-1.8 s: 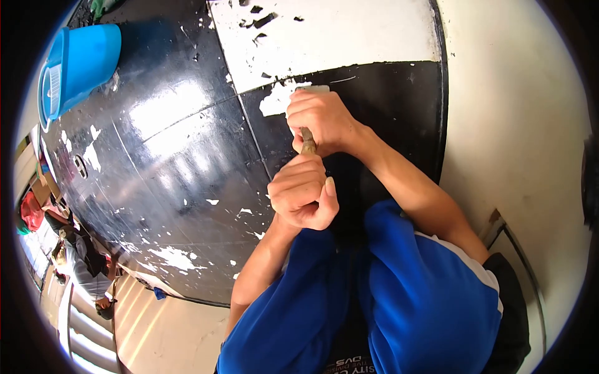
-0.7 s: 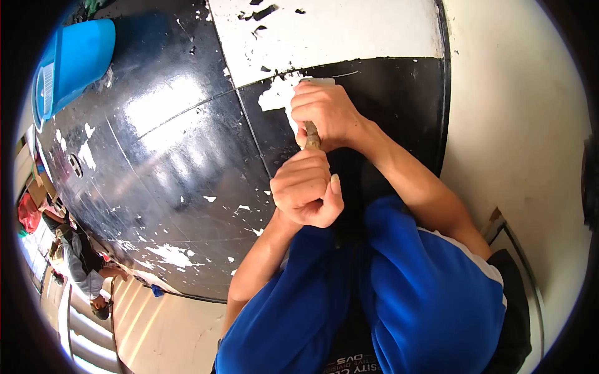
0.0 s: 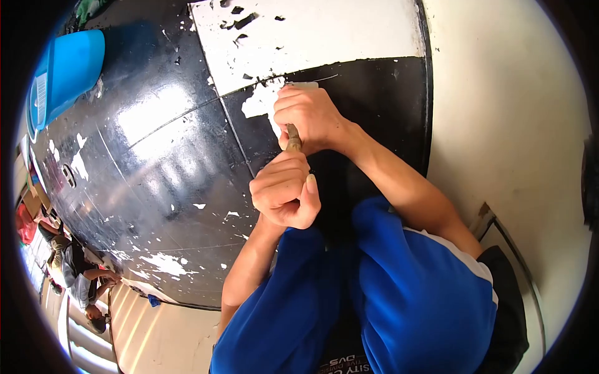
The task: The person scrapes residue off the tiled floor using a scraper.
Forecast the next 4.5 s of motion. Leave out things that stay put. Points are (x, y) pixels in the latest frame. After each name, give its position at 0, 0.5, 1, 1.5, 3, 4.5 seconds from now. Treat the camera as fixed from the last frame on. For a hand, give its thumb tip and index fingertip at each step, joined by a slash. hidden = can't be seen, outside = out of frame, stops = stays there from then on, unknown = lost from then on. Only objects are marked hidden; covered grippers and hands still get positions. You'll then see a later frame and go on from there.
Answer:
wooden-handled metal scraper: (293, 137) (290, 125) (300, 140) (299, 131) (284, 156) (268, 146)
left hand: (306, 167)/(303, 192) (304, 160)/(302, 185) (314, 171)/(310, 193) (316, 167)/(308, 186) (309, 186)/(304, 201) (282, 175)/(281, 195)
right hand: (284, 131)/(296, 124) (285, 124)/(297, 118) (291, 132)/(302, 128) (291, 124)/(302, 119) (276, 149)/(284, 142) (262, 134)/(270, 127)

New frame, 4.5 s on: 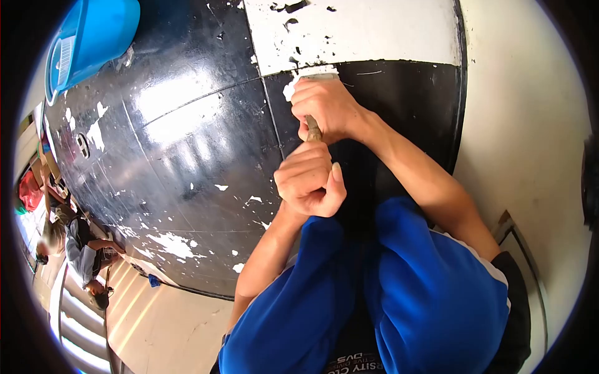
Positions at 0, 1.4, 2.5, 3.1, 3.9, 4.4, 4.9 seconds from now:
wooden-handled metal scraper: (314, 129) (318, 142) (380, 82) (350, 83) (350, 88) (338, 84) (332, 82)
left hand: (331, 158)/(324, 179) (341, 171)/(334, 187) (390, 137)/(379, 82) (367, 81)/(356, 61) (358, 84)/(353, 83) (349, 78)/(343, 80) (343, 79)/(338, 78)
right hand: (304, 119)/(314, 112) (305, 138)/(315, 130) (392, 77)/(391, 66) (389, 58)/(376, 65) (369, 62)/(377, 79) (346, 55)/(358, 71) (336, 53)/(348, 69)

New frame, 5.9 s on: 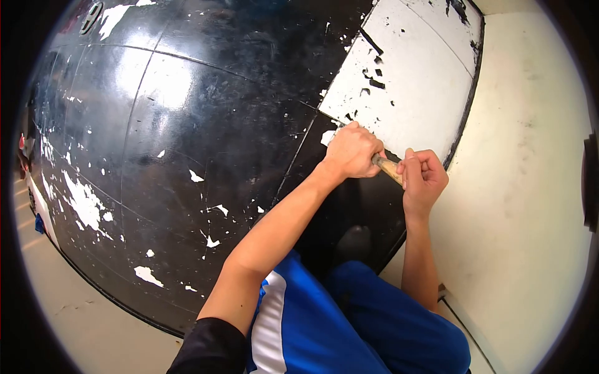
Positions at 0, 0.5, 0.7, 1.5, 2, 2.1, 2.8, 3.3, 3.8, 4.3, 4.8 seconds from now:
wooden-handled metal scraper: (377, 160) (378, 157) (369, 152) (381, 162) (376, 157) (374, 155) (374, 156) (380, 151) (383, 147) (376, 144) (378, 149)
left hand: (376, 160)/(373, 157) (378, 158)/(375, 156) (368, 154)/(367, 151) (378, 161)/(377, 159) (374, 157)/(372, 155) (371, 156)/(370, 153) (371, 155)/(370, 154) (375, 152)/(370, 151) (376, 150)/(369, 147) (370, 149)/(361, 144) (372, 152)/(366, 147)
right hand: (407, 150)/(406, 163) (408, 146)/(409, 160) (399, 143)/(400, 156) (415, 154)/(413, 166) (412, 150)/(409, 162) (410, 147)/(407, 161) (409, 147)/(406, 160) (418, 131)/(417, 146) (421, 120)/(420, 134) (415, 120)/(415, 134) (417, 127)/(417, 141)

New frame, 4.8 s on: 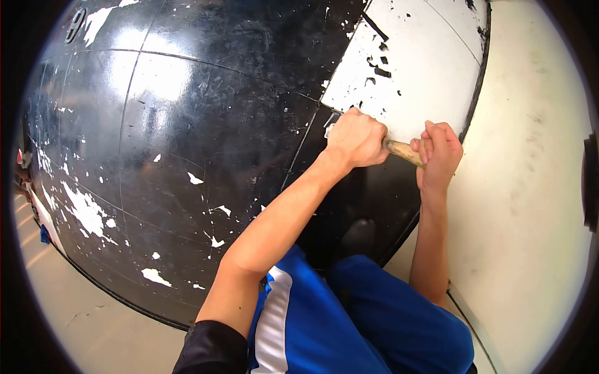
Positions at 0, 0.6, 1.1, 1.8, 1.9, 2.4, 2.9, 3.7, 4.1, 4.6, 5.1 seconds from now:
wooden-handled metal scraper: (386, 144) (380, 142) (382, 151) (369, 141) (372, 145) (375, 146) (367, 143) (376, 141) (372, 138) (371, 144) (390, 160)
left hand: (379, 145)/(372, 140) (372, 141)/(370, 138) (377, 150)/(376, 147) (366, 141)/(365, 139) (370, 144)/(369, 142) (371, 146)/(371, 144) (361, 144)/(363, 141) (365, 141)/(362, 137) (364, 140)/(356, 134) (363, 145)/(360, 141) (383, 158)/(384, 156)
right hand: (428, 122)/(427, 138) (421, 123)/(421, 138) (424, 136)/(422, 152) (413, 133)/(409, 148) (416, 137)/(412, 152) (417, 137)/(415, 152) (408, 134)/(405, 150) (418, 124)/(417, 139) (415, 120)/(414, 136) (415, 129)/(413, 146) (432, 153)/(427, 167)

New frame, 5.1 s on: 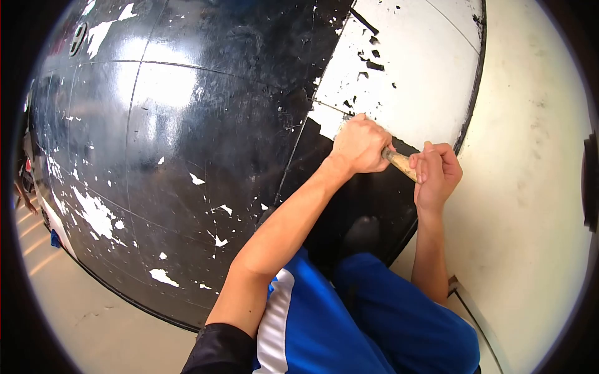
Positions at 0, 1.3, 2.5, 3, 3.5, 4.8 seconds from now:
wooden-handled metal scraper: (387, 153) (329, 164) (339, 131) (338, 126) (344, 125) (347, 131)
left hand: (380, 152)/(381, 150) (326, 169)/(337, 158) (350, 119)/(351, 116) (349, 118)/(348, 117) (354, 118)/(352, 117) (356, 125)/(364, 130)
right hand: (427, 142)/(423, 157) (305, 210)/(306, 196) (330, 186)/(341, 167) (337, 182)/(343, 171) (338, 182)/(345, 172) (304, 207)/(301, 202)

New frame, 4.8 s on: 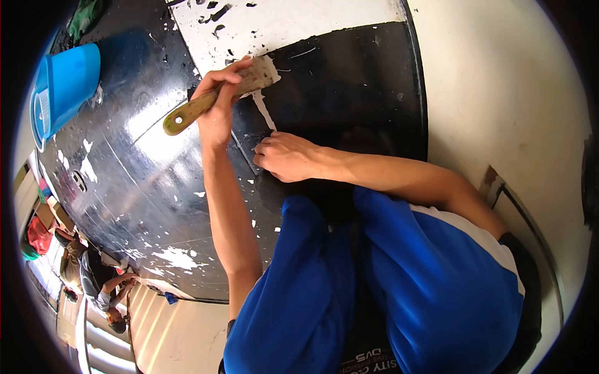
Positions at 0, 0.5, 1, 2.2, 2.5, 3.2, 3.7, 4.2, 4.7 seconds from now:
wooden-handled metal scraper: (223, 93) (220, 94) (228, 91) (225, 99) (262, 87) (197, 122) (204, 169) (209, 199) (212, 231)
left hand: (231, 79)/(235, 78) (231, 78)/(234, 78) (241, 75)/(243, 75) (239, 82)/(242, 82) (277, 72)/(282, 73) (199, 103)/(200, 103) (200, 152)/(198, 157) (206, 184)/(207, 188) (209, 221)/(208, 225)
right hand: (272, 165)/(267, 162) (270, 160)/(267, 158) (272, 160)/(268, 158) (271, 161)/(268, 159) (274, 161)/(270, 160) (273, 78)/(265, 67) (250, 87)/(243, 83) (254, 165)/(222, 153) (197, 1)/outside

